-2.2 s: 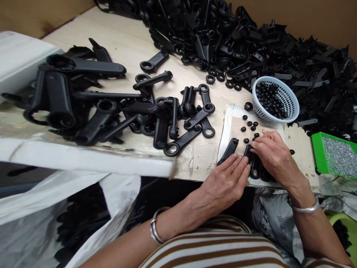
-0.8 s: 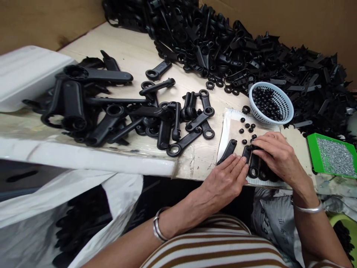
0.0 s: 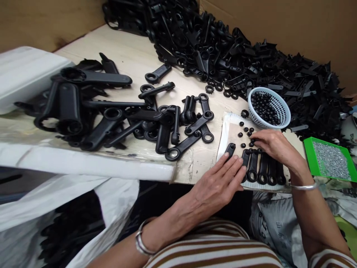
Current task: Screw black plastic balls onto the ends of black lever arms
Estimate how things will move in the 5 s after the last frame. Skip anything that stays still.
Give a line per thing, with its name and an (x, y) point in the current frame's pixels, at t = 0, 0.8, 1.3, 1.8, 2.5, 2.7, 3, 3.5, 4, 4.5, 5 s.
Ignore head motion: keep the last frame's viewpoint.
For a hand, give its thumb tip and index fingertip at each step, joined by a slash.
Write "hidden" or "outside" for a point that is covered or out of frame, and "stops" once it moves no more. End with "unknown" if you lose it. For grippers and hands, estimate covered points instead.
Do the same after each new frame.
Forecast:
small black plastic ball: (253, 140) (261, 145) (240, 147) (242, 147) (237, 147) (237, 147) (237, 147) (237, 148) (238, 148) (241, 152) (243, 154)
left hand: (242, 183)/(245, 168) (227, 174)/(231, 166) (229, 175)/(233, 166) (233, 175)/(235, 167) stops
right hand: (255, 142)/(249, 140) (263, 151)/(262, 148) (244, 152)/(234, 147) (245, 151)/(237, 145) (240, 149)/(239, 150) (241, 148)/(239, 151) (239, 149)/(239, 151) (238, 150)/(237, 150) (239, 150)/(236, 149) (241, 155)/(235, 150) (243, 157)/(239, 152)

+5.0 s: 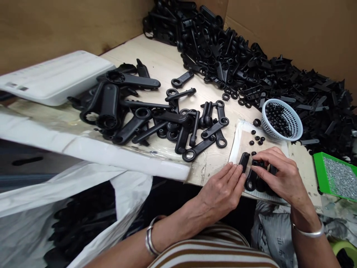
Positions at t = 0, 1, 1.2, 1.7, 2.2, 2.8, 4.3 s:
small black plastic ball: (255, 162) (256, 157) (255, 158) (255, 158) (268, 163) (251, 155) hidden
right hand: (255, 166)/(252, 160) (257, 159)/(252, 156) (256, 160)/(252, 156) (255, 162)/(252, 157) (268, 170)/(260, 155) (252, 158)/(250, 158) (256, 160)/(248, 161)

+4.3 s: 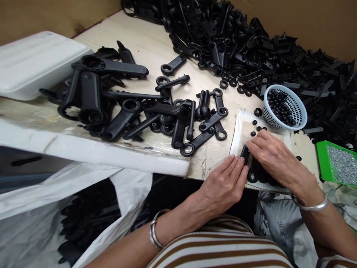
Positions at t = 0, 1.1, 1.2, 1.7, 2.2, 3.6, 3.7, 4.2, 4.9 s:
left hand: (244, 176)/(248, 167) (246, 177)/(247, 168) (245, 177)/(247, 168) (242, 179)/(247, 170) (242, 179)/(247, 169) (241, 178)/(248, 169) (241, 178)/(249, 169) (241, 181)/(252, 168) (244, 181)/(255, 173)
right hand: (259, 151)/(250, 153) (251, 150)/(248, 151) (251, 149)/(248, 151) (248, 150)/(245, 151) (330, 169)/(328, 164) (246, 145)/(245, 152) (248, 144)/(243, 150) (330, 148)/(325, 142) (333, 160)/(335, 162)

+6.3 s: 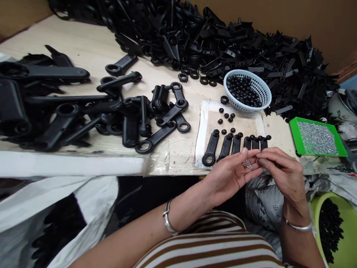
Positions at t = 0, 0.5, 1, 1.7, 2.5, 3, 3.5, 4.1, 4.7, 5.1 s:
handful of small silver screws: (248, 165) (247, 167) (246, 168) (244, 165) (245, 166) (245, 168) (242, 166) (241, 163) stops
left hand: (247, 150)/(260, 153) (248, 153)/(260, 157) (247, 154)/(258, 157) (244, 148)/(257, 153) (246, 149)/(256, 155) (246, 151)/(257, 157) (241, 150)/(254, 155) (239, 145)/(253, 151) (237, 141)/(253, 150) (236, 144)/(251, 150)
right hand: (261, 159)/(256, 157) (281, 145)/(276, 144) (276, 136)/(269, 133) (275, 142)/(266, 137) (258, 163)/(251, 160) (258, 168)/(250, 167) (267, 138)/(265, 137) (272, 143)/(270, 141) (251, 161)/(242, 156) (262, 140)/(259, 139)

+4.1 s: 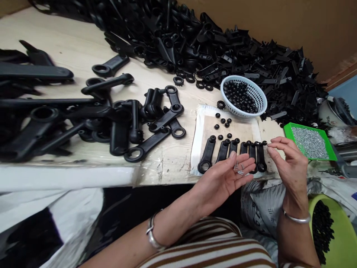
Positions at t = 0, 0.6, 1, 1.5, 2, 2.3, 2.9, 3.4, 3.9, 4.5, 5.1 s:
handful of small silver screws: (239, 170) (240, 168) (238, 170) (237, 170) (237, 168) (236, 171) (235, 172) (233, 171) (231, 169) (228, 165) hidden
left hand: (237, 151)/(251, 157) (235, 148)/(251, 157) (234, 151)/(249, 157) (232, 151)/(247, 157) (232, 149)/(248, 156) (233, 149)/(248, 163) (233, 152)/(249, 159) (230, 151)/(245, 158) (229, 150)/(244, 156) (222, 145)/(242, 153) (225, 148)/(243, 154)
right hand: (269, 149)/(267, 147) (249, 167)/(240, 162) (259, 146)/(256, 145) (255, 141)/(253, 141) (257, 159)/(251, 154) (243, 164)/(235, 160) (251, 149)/(251, 147) (248, 141)/(240, 139) (244, 142)/(237, 140) (236, 167)/(229, 164) (232, 170)/(226, 169)

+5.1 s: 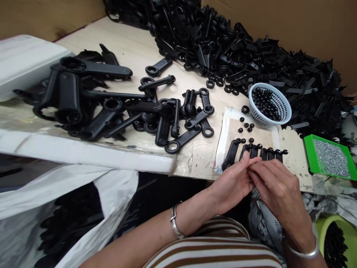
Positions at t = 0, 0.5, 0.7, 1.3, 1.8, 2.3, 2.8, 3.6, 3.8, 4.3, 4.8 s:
handful of small silver screws: hidden hidden hidden (234, 172) (229, 163) (232, 162) (214, 153) (237, 166) (265, 175) hidden hidden
left hand: (250, 152)/(266, 161) (250, 151)/(267, 163) (247, 152)/(264, 162) (225, 146)/(247, 154) (216, 139)/(240, 143) (217, 140)/(240, 141) (198, 132)/(221, 131) (234, 144)/(251, 148) (265, 151)/(276, 159) unknown
right hand: (254, 174)/(248, 172) (254, 176)/(247, 169) (255, 177)/(248, 168) (258, 147)/(255, 146) (256, 147)/(253, 144) (238, 167)/(233, 164) (250, 142)/(247, 142) (283, 164)/(276, 158) (294, 177)/(287, 170) (304, 203)/(302, 196) (286, 186)/(287, 176)

